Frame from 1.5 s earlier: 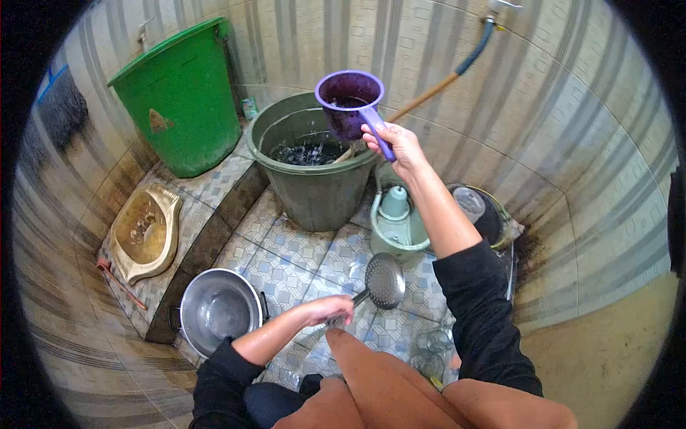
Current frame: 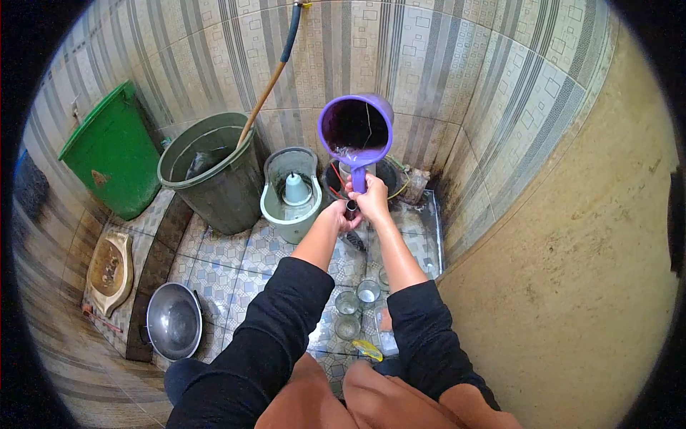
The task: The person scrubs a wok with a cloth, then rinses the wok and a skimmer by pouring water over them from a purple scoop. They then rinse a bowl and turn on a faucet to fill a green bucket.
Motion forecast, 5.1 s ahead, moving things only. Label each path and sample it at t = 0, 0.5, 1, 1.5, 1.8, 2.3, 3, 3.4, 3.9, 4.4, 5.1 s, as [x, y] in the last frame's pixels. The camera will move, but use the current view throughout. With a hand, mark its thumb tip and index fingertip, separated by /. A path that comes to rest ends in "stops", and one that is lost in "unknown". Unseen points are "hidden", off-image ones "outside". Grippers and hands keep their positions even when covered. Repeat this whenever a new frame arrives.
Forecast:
purple plastic water scoop: [356, 130] [351, 132] [347, 139] [352, 190] [349, 134] [205, 162] [199, 128] [288, 145] [327, 163] [306, 165] [260, 121]
perforated metal skimmer: [353, 233] [344, 236] [344, 229] [338, 242] [300, 244] [253, 268] [265, 252] [315, 259] [335, 240] [329, 246] [302, 250]
left hand: [352, 197]/[355, 204] [348, 201]/[351, 207] [335, 205]/[341, 218] [303, 221]/[302, 231] [277, 266]/[286, 257] [240, 298]/[243, 295] [247, 307]/[245, 299] [272, 308]/[269, 295] [309, 292]/[301, 278] [330, 254]/[328, 249] [290, 246]/[292, 258]
right hand: [352, 194]/[350, 179] [354, 198]/[352, 182] [365, 203]/[361, 190] [377, 218]/[377, 221] [356, 185]/[355, 176] [210, 162]/[213, 162] [206, 141]/[208, 143] [285, 200]/[283, 186] [327, 209]/[327, 202] [306, 223]/[306, 211] [284, 165]/[283, 144]

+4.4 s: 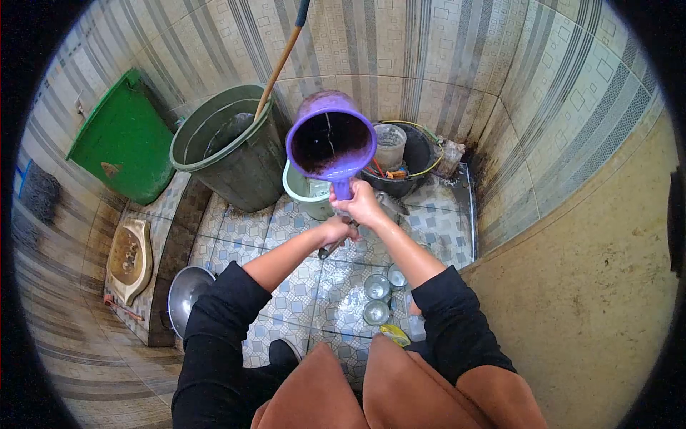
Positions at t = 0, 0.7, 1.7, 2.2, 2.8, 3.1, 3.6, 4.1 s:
purple plastic water scoop: [331, 137] [276, 91] [202, 149] stops
perforated metal skimmer: [359, 227] [329, 233] [146, 256] [88, 224] hidden hidden hidden hidden
steel wok with black handles: [193, 300] [193, 300] [192, 303] [175, 238] hidden hidden hidden hidden
left hand: [360, 237]/[357, 231] [316, 230]/[318, 242] [154, 292]/[157, 290] [91, 277]/[103, 272] unknown
right hand: [333, 204]/[332, 190] [306, 139]/[304, 116] [222, 291]/[232, 291] [266, 264]/[271, 262] unknown

